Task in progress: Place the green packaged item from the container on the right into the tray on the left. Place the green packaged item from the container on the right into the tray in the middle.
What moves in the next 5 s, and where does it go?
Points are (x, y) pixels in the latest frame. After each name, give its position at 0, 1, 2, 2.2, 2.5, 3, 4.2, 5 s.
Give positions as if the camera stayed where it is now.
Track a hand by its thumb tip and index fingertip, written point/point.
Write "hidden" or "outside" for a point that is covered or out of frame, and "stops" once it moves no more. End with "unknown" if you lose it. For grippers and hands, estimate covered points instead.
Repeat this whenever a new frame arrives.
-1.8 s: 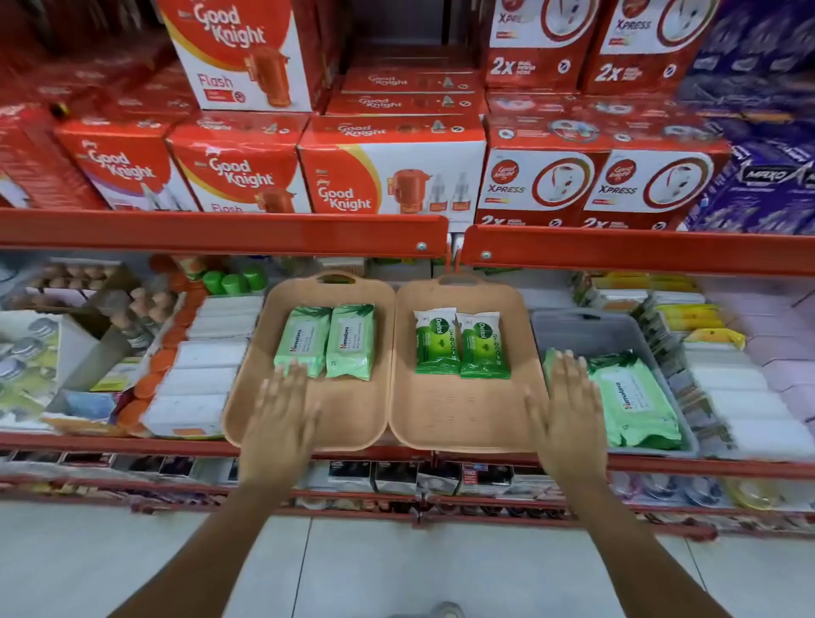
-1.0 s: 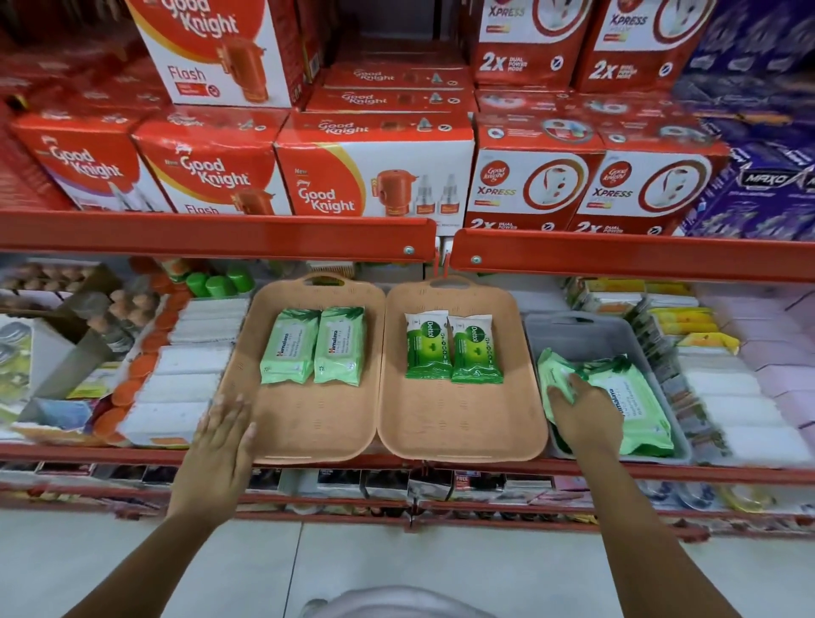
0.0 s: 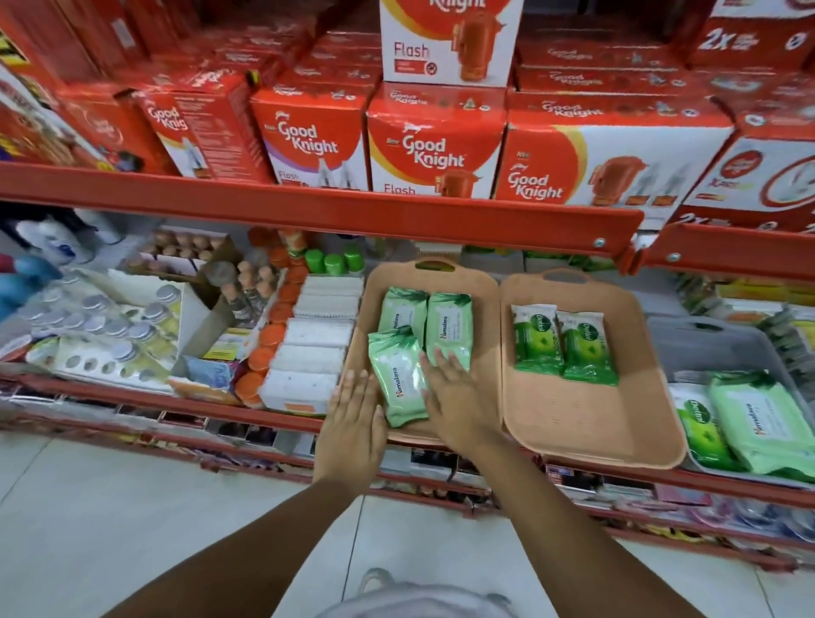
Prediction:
light green Himalaya wipes pack: (762, 424) (684, 372) (447, 380) stops
green and white Dettol wipes pack: (700, 426) (700, 426) (700, 426) (700, 426) (699, 421) (713, 378) (548, 400) (548, 400)
green and white Dettol wipes pack: hidden (764, 429) (764, 429) (764, 429) (764, 429) (764, 429) (743, 423) (597, 377)
left hand: (378, 408)/(370, 377) (378, 411)/(369, 380) (400, 410)/(384, 377) (419, 413)/(399, 381) (417, 414)/(400, 384) (407, 416)/(397, 390) stops
right hand: (427, 385)/(423, 347) (682, 392)/(703, 370) (566, 392)/(571, 355) (692, 415)/(708, 390) (690, 429)/(690, 391) (695, 385)/(717, 348) (723, 436)/(747, 416) (578, 389)/(587, 358)

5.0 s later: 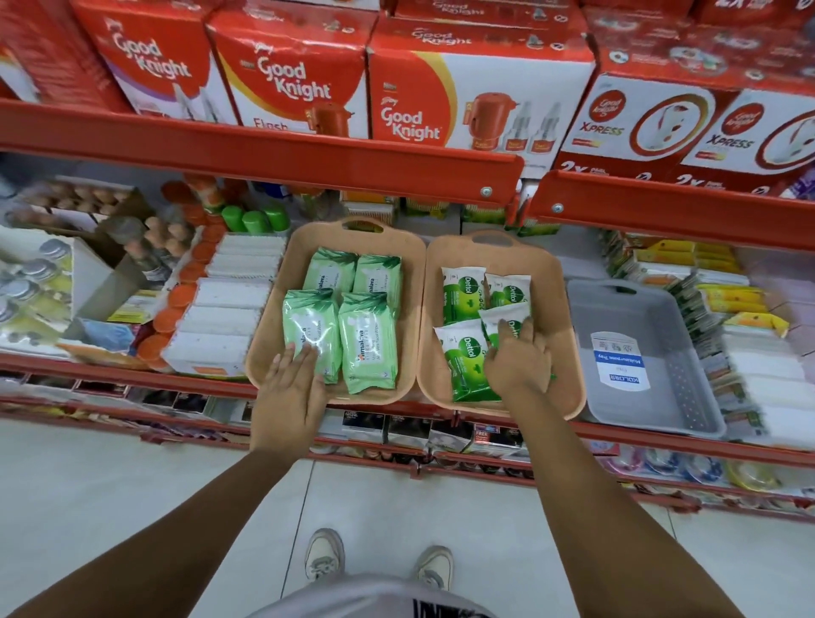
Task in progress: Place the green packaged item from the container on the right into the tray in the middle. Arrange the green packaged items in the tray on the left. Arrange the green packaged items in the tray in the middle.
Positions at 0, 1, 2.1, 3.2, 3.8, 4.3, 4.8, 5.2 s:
green and white Dettol wipes pack: (512, 336) (499, 341) (520, 343) (517, 370) stops
left hand: (319, 377)/(316, 352) (336, 331)/(340, 305) (492, 369)/(474, 331) (340, 331)/(330, 296) (341, 341)/(330, 308) (339, 341)/(330, 314) (338, 295)/(336, 268) (342, 307)/(333, 277)
right hand: (494, 348)/(506, 318) (346, 336)/(370, 305) (507, 348)/(513, 317) (363, 336)/(372, 303) (350, 340)/(370, 311) (348, 347)/(367, 316) (356, 296)/(370, 277) (360, 317)/(372, 281)

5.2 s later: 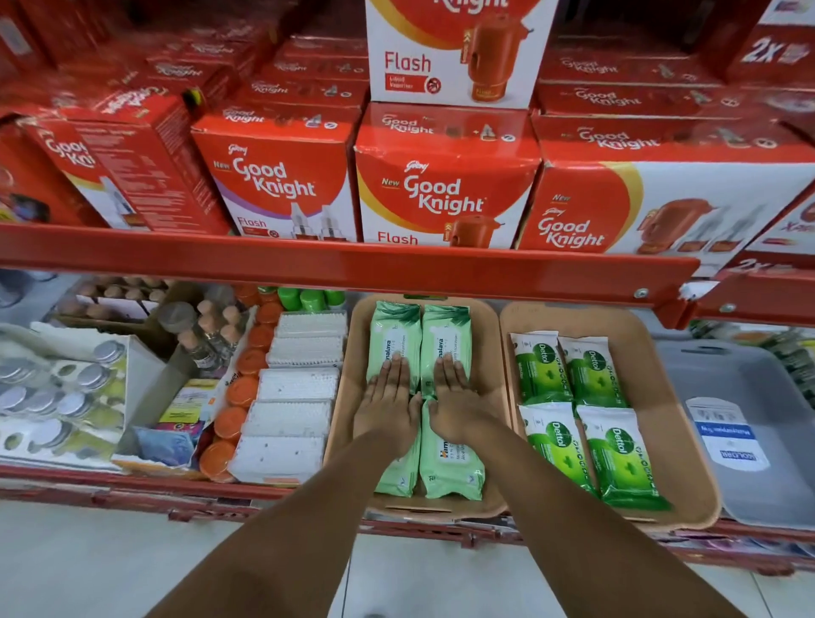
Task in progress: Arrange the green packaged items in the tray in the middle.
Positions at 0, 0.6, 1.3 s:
left hand: (415, 390)/(400, 354) (493, 385)/(486, 350) (573, 412)/(549, 378)
right hand: (433, 399)/(441, 356) (515, 386)/(511, 363) (587, 410)/(589, 382)

